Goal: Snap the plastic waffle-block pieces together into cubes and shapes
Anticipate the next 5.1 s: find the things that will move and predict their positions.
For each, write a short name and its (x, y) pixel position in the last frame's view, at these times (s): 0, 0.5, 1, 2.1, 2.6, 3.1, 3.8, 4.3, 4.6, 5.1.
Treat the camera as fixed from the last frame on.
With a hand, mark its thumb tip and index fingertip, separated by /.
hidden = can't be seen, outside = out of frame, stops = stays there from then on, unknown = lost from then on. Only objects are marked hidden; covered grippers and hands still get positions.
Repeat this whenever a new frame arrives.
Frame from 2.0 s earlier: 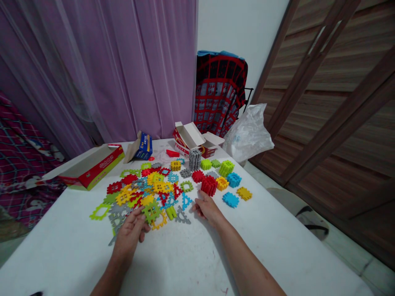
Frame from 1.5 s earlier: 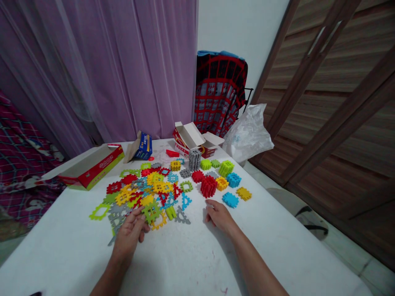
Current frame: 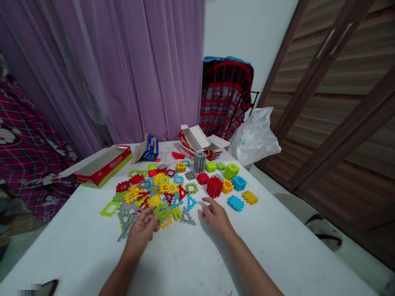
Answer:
green square waffle tile with four holes: (162, 211) (165, 215) (189, 191) (190, 188) stops
left hand: (159, 216)/(155, 210) (162, 218)/(157, 214) (159, 216)/(160, 214) (161, 217)/(160, 215) (160, 217)/(160, 214) (160, 216)/(160, 214) (167, 225)/(170, 215) (149, 215)/(151, 213) (154, 208)/(153, 200) (156, 198)/(153, 196)
right hand: (204, 207)/(200, 200) (167, 227)/(162, 204) (187, 201)/(186, 187) (194, 196)/(191, 184) (195, 194)/(191, 183) (195, 191)/(187, 180) (179, 219)/(178, 219) (181, 213)/(181, 218) stops

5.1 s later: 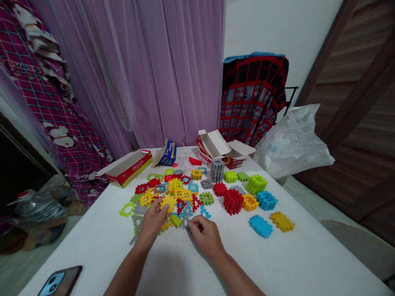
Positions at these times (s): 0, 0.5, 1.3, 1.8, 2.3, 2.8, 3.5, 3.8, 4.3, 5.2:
solid yellow square waffle tile: (168, 203) (189, 220) (194, 226) (247, 219) (283, 218) stops
left hand: (168, 204)/(166, 201) (187, 223)/(184, 215) (192, 229)/(189, 225) (191, 225)/(190, 227) (191, 226)/(189, 226) (192, 226)/(190, 226) (191, 227)/(190, 228) (190, 227)/(190, 228) (189, 227)/(190, 228) (163, 194)/(164, 192)
right hand: (191, 223)/(191, 229) (194, 219)/(192, 212) (193, 239)/(192, 215) (249, 228)/(245, 207) (291, 229)/(275, 209) (289, 229)/(272, 209) (289, 231)/(271, 210) (290, 231)/(271, 210) (293, 227)/(277, 208) (206, 226)/(198, 224)

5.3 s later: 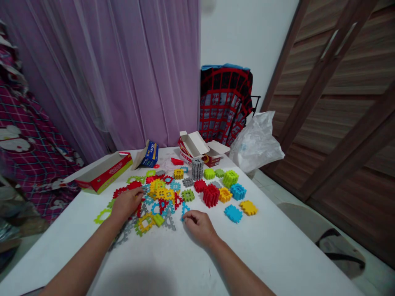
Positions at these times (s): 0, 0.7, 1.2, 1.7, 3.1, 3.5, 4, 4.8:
solid yellow square waffle tile: (248, 206) (248, 206) (248, 206) (248, 206) (248, 205) (248, 204) (199, 220) (211, 217)
solid yellow square waffle tile: hidden (154, 183) (169, 215) (181, 226) (200, 222) (200, 222) (200, 222) (211, 219)
left hand: (141, 194)/(143, 193) (151, 185)/(152, 180) (162, 218)/(166, 216) (174, 229)/(178, 228) (168, 228)/(176, 216) stops
right hand: (187, 220)/(181, 220) (186, 220)/(181, 222) (185, 221)/(181, 221) (178, 232)/(177, 223) (248, 211)/(253, 205) (249, 209)/(253, 204) (197, 224)/(203, 218) (212, 224)/(216, 217)

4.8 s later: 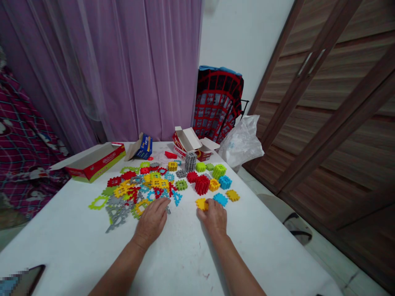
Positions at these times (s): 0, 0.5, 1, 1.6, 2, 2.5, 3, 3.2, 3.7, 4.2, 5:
right hand: (202, 209)/(206, 204) (212, 204)/(215, 199) (222, 203)/(222, 195) (219, 203)/(221, 196) (219, 203)/(222, 197) (231, 203)/(225, 200) (231, 209)/(223, 208) (231, 209)/(222, 207) (223, 208)/(228, 201) (218, 204)/(226, 194) (221, 204)/(227, 195)

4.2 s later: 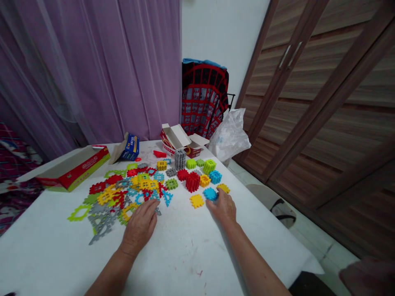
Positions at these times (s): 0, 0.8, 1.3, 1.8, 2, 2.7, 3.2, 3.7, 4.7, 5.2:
left hand: (153, 212)/(159, 202) (153, 213)/(159, 202) (153, 213)/(159, 202) (153, 213)/(159, 202) (153, 213)/(159, 203) (153, 213)/(159, 203) (153, 213)/(159, 202) (154, 213)/(159, 203) (128, 216)/(133, 208) (133, 208)/(137, 201)
right hand: (210, 200)/(217, 189) (212, 199)/(217, 189) (213, 201)/(218, 191) (212, 201)/(217, 191) (213, 201)/(218, 191) (212, 202)/(218, 192) (212, 201)/(219, 191) (211, 202)/(218, 191) (163, 207)/(156, 206) (163, 202)/(157, 202)

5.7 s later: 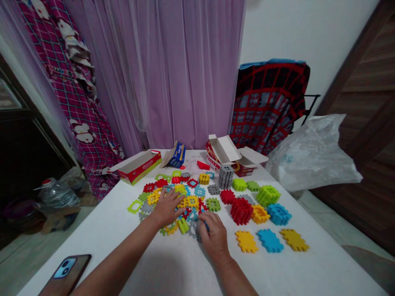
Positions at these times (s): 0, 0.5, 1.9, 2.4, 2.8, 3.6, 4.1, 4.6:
lime green waffle tile with four holes: hidden (171, 193) (189, 223) (186, 222) (188, 222) (188, 223) (189, 223) (186, 217)
left hand: (184, 210)/(185, 198) (168, 197)/(168, 193) (177, 219)/(179, 214) (179, 217)/(178, 219) (183, 220)/(179, 224) (185, 229)/(180, 226) (184, 224)/(183, 228) (184, 223)/(179, 226)
right hand: (204, 222)/(197, 219) (204, 223)/(197, 220) (195, 219)/(198, 217) (193, 230)/(194, 221) (191, 231)/(194, 213) (198, 228)/(192, 213) (197, 235)/(188, 214) (194, 231)/(195, 219)

